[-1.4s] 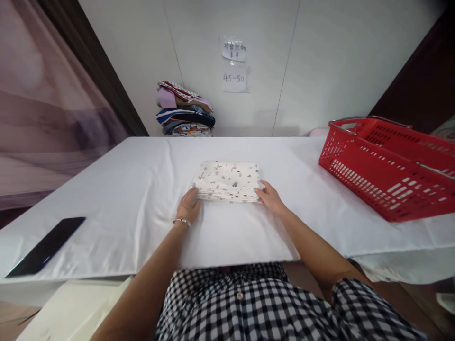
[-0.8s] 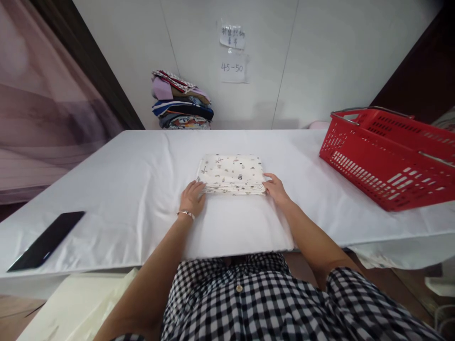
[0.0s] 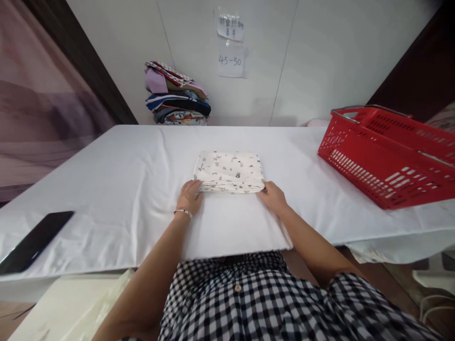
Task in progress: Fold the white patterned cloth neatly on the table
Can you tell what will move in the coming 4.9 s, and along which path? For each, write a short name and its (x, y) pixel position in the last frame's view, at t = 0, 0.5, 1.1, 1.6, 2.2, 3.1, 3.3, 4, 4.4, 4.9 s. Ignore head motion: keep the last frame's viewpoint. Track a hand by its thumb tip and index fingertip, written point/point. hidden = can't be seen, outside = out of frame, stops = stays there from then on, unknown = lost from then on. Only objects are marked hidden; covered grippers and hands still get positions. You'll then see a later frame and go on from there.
left hand: (200, 193)/(202, 181) (202, 193)/(201, 179) (199, 189)/(196, 177) (197, 188)/(194, 175) (196, 189)/(193, 176) (193, 186)/(193, 177) (195, 188)/(197, 178) (195, 188)/(200, 187) stops
right hand: (260, 191)/(261, 192) (261, 190)/(261, 192) (260, 190)/(261, 191) (259, 185)/(264, 174) (260, 185)/(260, 176) (262, 185)/(259, 182) (259, 187)/(255, 183) (254, 192)/(252, 184) stops

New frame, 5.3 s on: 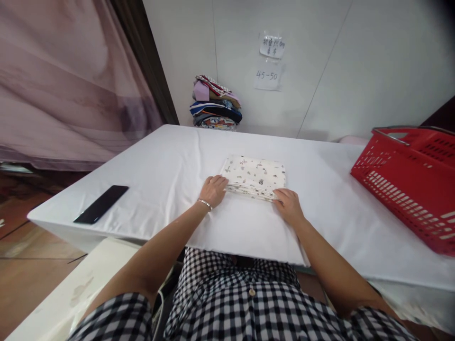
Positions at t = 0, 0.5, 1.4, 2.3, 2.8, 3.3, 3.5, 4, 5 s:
left hand: (224, 191)/(231, 182) (230, 192)/(236, 183) (231, 191)/(236, 185) (238, 185)/(239, 183) (237, 185)/(238, 184) (239, 180)/(240, 175) stops
right hand: (276, 200)/(272, 192) (277, 202)/(270, 193) (268, 202)/(263, 191) (275, 196)/(270, 195) (262, 189)/(262, 195) (261, 192)/(261, 193) (263, 190)/(262, 193) (275, 191)/(271, 194) (274, 189)/(271, 195)

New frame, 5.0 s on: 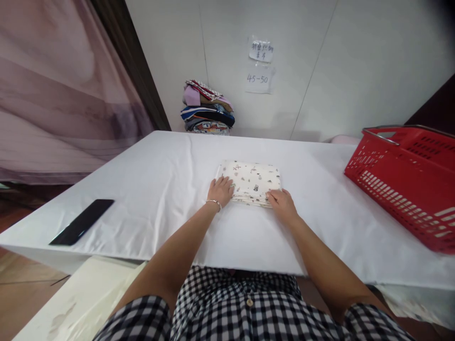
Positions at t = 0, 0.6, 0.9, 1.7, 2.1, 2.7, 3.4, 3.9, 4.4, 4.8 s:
white patterned cloth: (250, 183) (249, 182) (249, 183) (248, 183) (249, 182) (248, 184) (245, 191) stops
left hand: (232, 187)/(233, 181) (232, 187)/(233, 181) (233, 187)/(233, 181) (225, 185)/(227, 179) (226, 187)/(227, 179) (221, 181)/(216, 177) (234, 197)/(233, 187) (224, 201)/(225, 194) (217, 214)/(222, 203) (216, 209)/(219, 207)
right hand: (269, 195)/(266, 200) (270, 195)/(268, 202) (270, 195)/(267, 202) (268, 194)/(268, 203) (255, 194)/(253, 191) (274, 190)/(274, 185) (254, 199)/(252, 194) (273, 211)/(271, 201) (276, 214)/(272, 202) (276, 213)/(271, 203)

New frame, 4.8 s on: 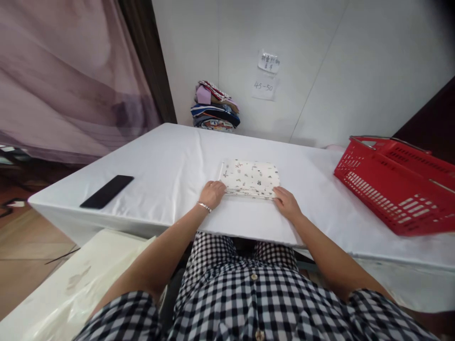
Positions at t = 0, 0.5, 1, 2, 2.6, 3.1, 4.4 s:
left hand: (224, 190)/(227, 189) (226, 192)/(228, 187) (222, 190)/(226, 188) (236, 191)/(239, 188) (221, 181)/(219, 183) (220, 181)/(217, 177) (225, 189)/(236, 182)
right hand: (276, 198)/(272, 189) (265, 195)/(261, 189) (254, 192)/(251, 191) (255, 194)/(250, 191) (256, 197)/(248, 191) (257, 198)/(248, 190) (277, 195)/(269, 188)

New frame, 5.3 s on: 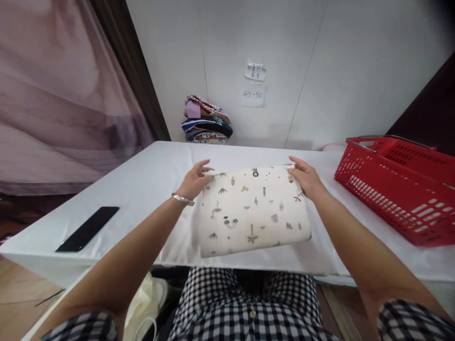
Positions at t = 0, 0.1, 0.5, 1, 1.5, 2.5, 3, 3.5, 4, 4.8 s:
white patterned cloth: (253, 209) (254, 213) (252, 218) (258, 199) (266, 201) (270, 192) (263, 197) stops
left hand: (214, 178)/(210, 163) (219, 184)/(214, 177) (225, 192)/(219, 190) (246, 213)/(242, 211) (267, 222)/(260, 221) (236, 202)/(243, 195) (241, 215)/(243, 208) (244, 210)/(246, 210) (245, 212)/(246, 211) (246, 214)/(248, 212)
right hand: (288, 171)/(289, 160) (279, 178)/(280, 172) (269, 192)/(269, 188) (248, 168)/(246, 156) (288, 202)/(292, 192) (288, 218)/(279, 207) (282, 222)/(277, 211) (285, 213)/(279, 213) (285, 218)/(279, 215) (284, 218)/(279, 214)

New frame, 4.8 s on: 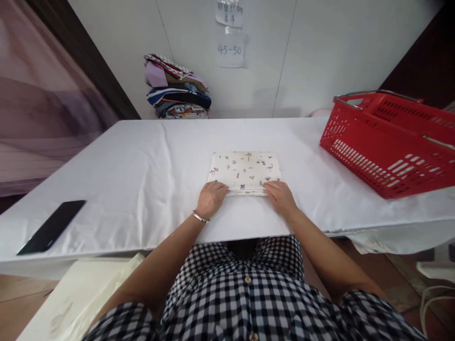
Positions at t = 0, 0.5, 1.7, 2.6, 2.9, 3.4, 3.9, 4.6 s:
left hand: (227, 191)/(230, 190) (236, 198)/(239, 183) (234, 179)/(230, 168) (232, 167)/(227, 159) (220, 181)/(219, 173) (212, 195)/(214, 186) (201, 193)/(214, 183) (213, 157)/(215, 155)
right hand: (266, 191)/(261, 187) (263, 197)/(258, 185) (252, 174)/(254, 163) (255, 174)/(259, 165) (267, 185)/(265, 177) (274, 195)/(271, 185) (283, 194)/(276, 182) (282, 191)/(275, 177)

